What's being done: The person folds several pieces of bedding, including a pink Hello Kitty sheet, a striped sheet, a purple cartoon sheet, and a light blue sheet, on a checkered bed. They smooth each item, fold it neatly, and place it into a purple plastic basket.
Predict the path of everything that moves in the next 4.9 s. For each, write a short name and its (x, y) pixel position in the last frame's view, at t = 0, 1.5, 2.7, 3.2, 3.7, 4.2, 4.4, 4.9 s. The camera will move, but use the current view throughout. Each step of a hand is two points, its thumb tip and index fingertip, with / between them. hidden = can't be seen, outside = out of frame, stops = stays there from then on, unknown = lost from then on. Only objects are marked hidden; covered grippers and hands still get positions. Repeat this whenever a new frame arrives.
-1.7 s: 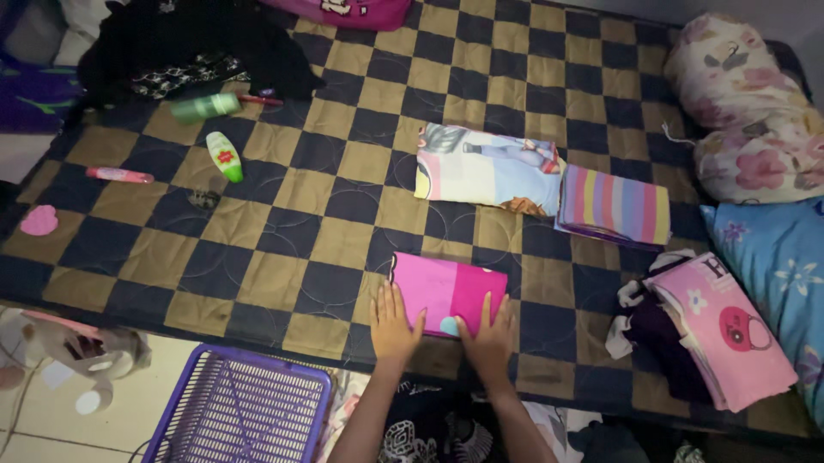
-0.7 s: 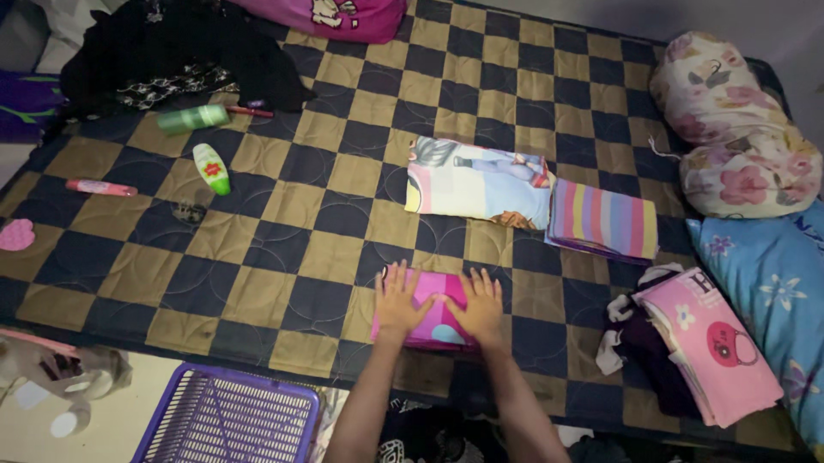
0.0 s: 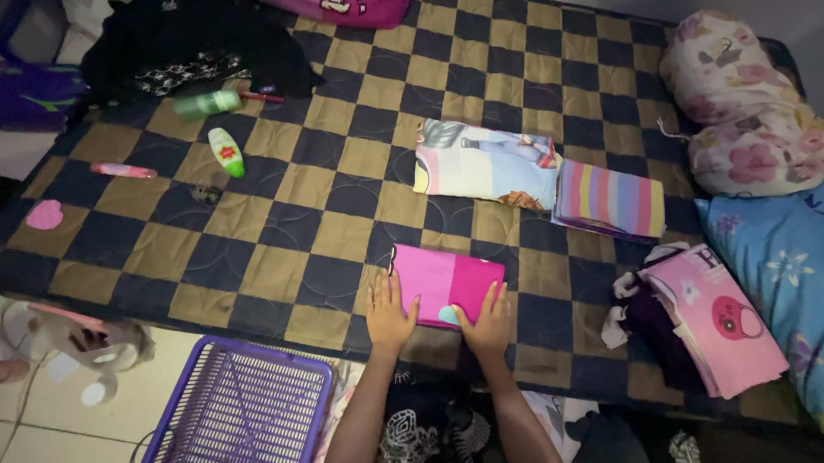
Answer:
folded pink and magenta sheet: (445, 288) (443, 289) (604, 200) (619, 179) stops
left hand: (418, 297)/(393, 271) (394, 273)/(388, 275) (558, 187)/(551, 172) (612, 161)/(612, 137) (599, 189)/(603, 170) (607, 189)/(597, 158) (608, 193)/(593, 160) (604, 204)/(582, 165)
right hand: (454, 308)/(496, 283) (480, 286)/(482, 279) (655, 192)/(650, 195) (635, 174)/(654, 159) (598, 190)/(606, 177) (606, 180)/(628, 164) (611, 185)/(627, 169) (617, 195)/(668, 175)

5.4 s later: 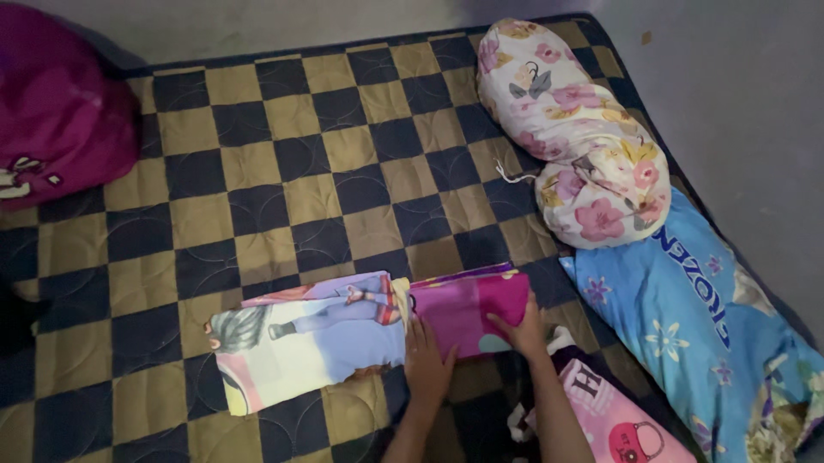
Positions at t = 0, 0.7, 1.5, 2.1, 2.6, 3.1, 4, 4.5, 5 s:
folded pink and magenta sheet: (470, 316) (472, 315) (473, 320) (462, 358) outside outside stops
folded pastel striped sheet: hidden hidden hidden (461, 313) (319, 461) hidden hidden hidden hidden
left hand: (457, 344)/(421, 316) (430, 303)/(410, 304) (436, 316)/(427, 308) (404, 348)/(382, 319) outside/(250, 450) outside outside outside outside
right hand: (488, 316)/(519, 286) (506, 302)/(514, 292) (507, 309)/(514, 298) (505, 351)/(510, 335) (399, 451)/(402, 427) outside outside/(303, 457) outside/(336, 434) outside

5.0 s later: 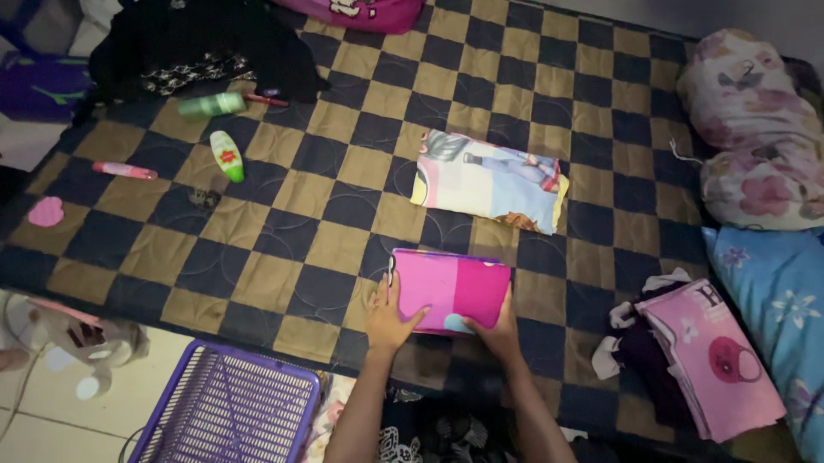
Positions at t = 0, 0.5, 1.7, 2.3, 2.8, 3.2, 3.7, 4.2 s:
folded pink and magenta sheet: (449, 292) (448, 292) (448, 296) (431, 295) (320, 332) (225, 405) outside outside
left hand: (428, 310)/(393, 273) (412, 311)/(376, 282) (398, 265)/(390, 255) (360, 280)/(370, 276) (232, 351)/(251, 332) (148, 454)/(138, 434) outside outside
right hand: (464, 319)/(507, 278) (477, 320)/(500, 289) (489, 282)/(503, 268) (481, 271)/(484, 255) (375, 298)/(361, 299) (281, 347)/(265, 359) (214, 409)/(208, 401) (207, 419)/(201, 411)

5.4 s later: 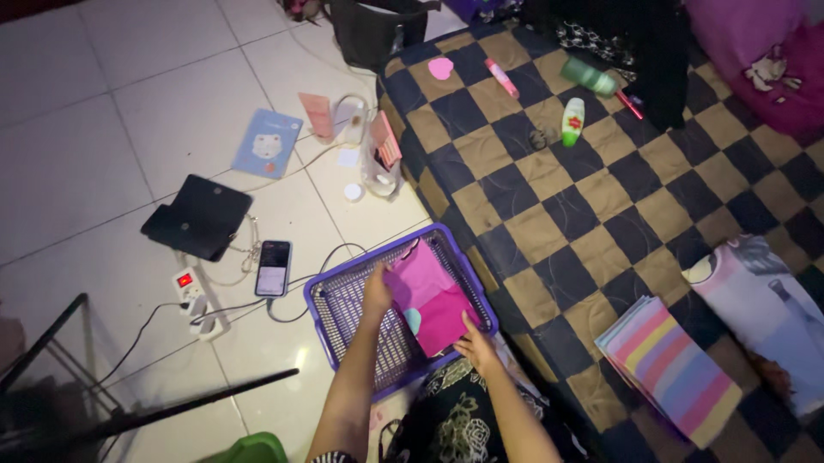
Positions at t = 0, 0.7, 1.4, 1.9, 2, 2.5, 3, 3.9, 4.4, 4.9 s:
left hand: (384, 283)/(391, 269) (409, 272)/(406, 251) (442, 276)/(439, 241) (438, 281)/(431, 241) (438, 282)/(430, 241) (432, 294)/(413, 255) (430, 310)/(404, 272) (447, 318)/(423, 275) (519, 321)/(500, 273) (639, 340)/(635, 305)
right hand: (462, 311)/(463, 321) (460, 309)/(465, 307) (415, 313)/(443, 275) (414, 319)/(440, 274) (414, 319)/(439, 277) (414, 325)/(446, 285) (428, 315)/(455, 290) (487, 330)/(503, 308) (558, 348)/(579, 333) (716, 417)/(749, 416)

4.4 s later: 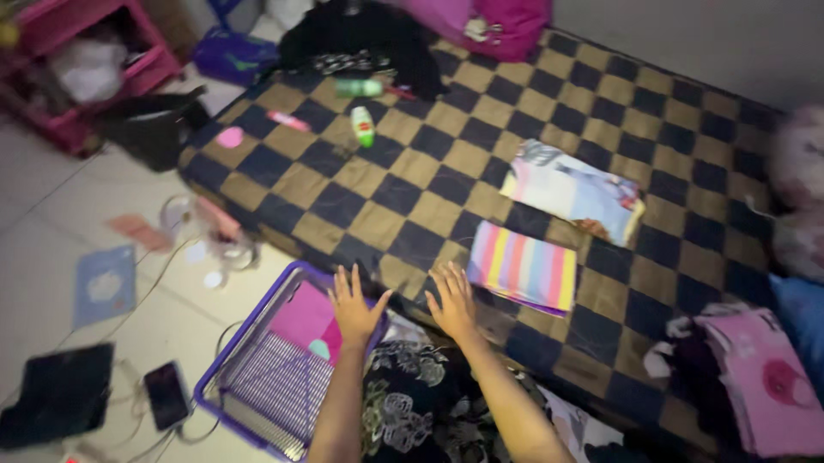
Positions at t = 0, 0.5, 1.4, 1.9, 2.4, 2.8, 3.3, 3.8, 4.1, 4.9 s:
folded pastel striped sheet: (523, 268) (523, 268) (531, 277) (531, 277) (534, 273) (517, 265) (429, 268) (330, 306) (324, 312) (321, 322)
left hand: (390, 293)/(353, 265) (485, 250)/(469, 227) (497, 264)/(501, 249) (502, 256)/(500, 244) (494, 244)/(492, 235) (476, 234)/(470, 238) (370, 257)/(364, 252) (282, 294)/(282, 285) (280, 310)/(283, 290) (317, 298)/(303, 279)
right hand: (428, 294)/(433, 272) (557, 270)/(572, 255) (552, 270)/(572, 247) (559, 267)/(577, 264) (576, 269)/(573, 260) (563, 261)/(557, 257) (475, 256)/(480, 249) (369, 306)/(377, 296) (352, 319)/(360, 310) (321, 321)/(329, 293)

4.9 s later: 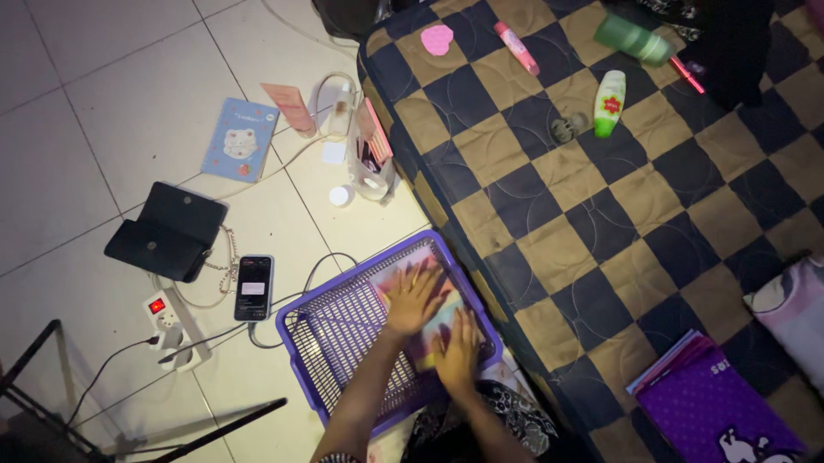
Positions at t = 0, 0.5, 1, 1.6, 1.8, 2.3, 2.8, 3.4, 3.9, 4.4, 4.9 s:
folded purple cartoon sheet: (718, 415) (718, 415) (718, 415) (718, 415) (718, 415) (718, 415) (718, 415) (718, 415) (711, 433) (703, 428) (700, 428)
left hand: (439, 298)/(436, 270) (441, 312)/(436, 275) (436, 308)/(422, 269) (425, 336)/(401, 296) (426, 335)/(403, 292) (424, 338)/(396, 297) (419, 351)/(392, 312) (626, 374)/(617, 325) (690, 378)/(690, 353) (673, 381)/(685, 347) (679, 386)/(688, 351)
right hand: (435, 333)/(458, 308) (433, 326)/(444, 296) (413, 344)/(448, 303) (419, 359)/(445, 317) (422, 372)/(443, 328) (471, 386)/(481, 360) (504, 407)/(518, 384) outside outside outside outside/(775, 462)

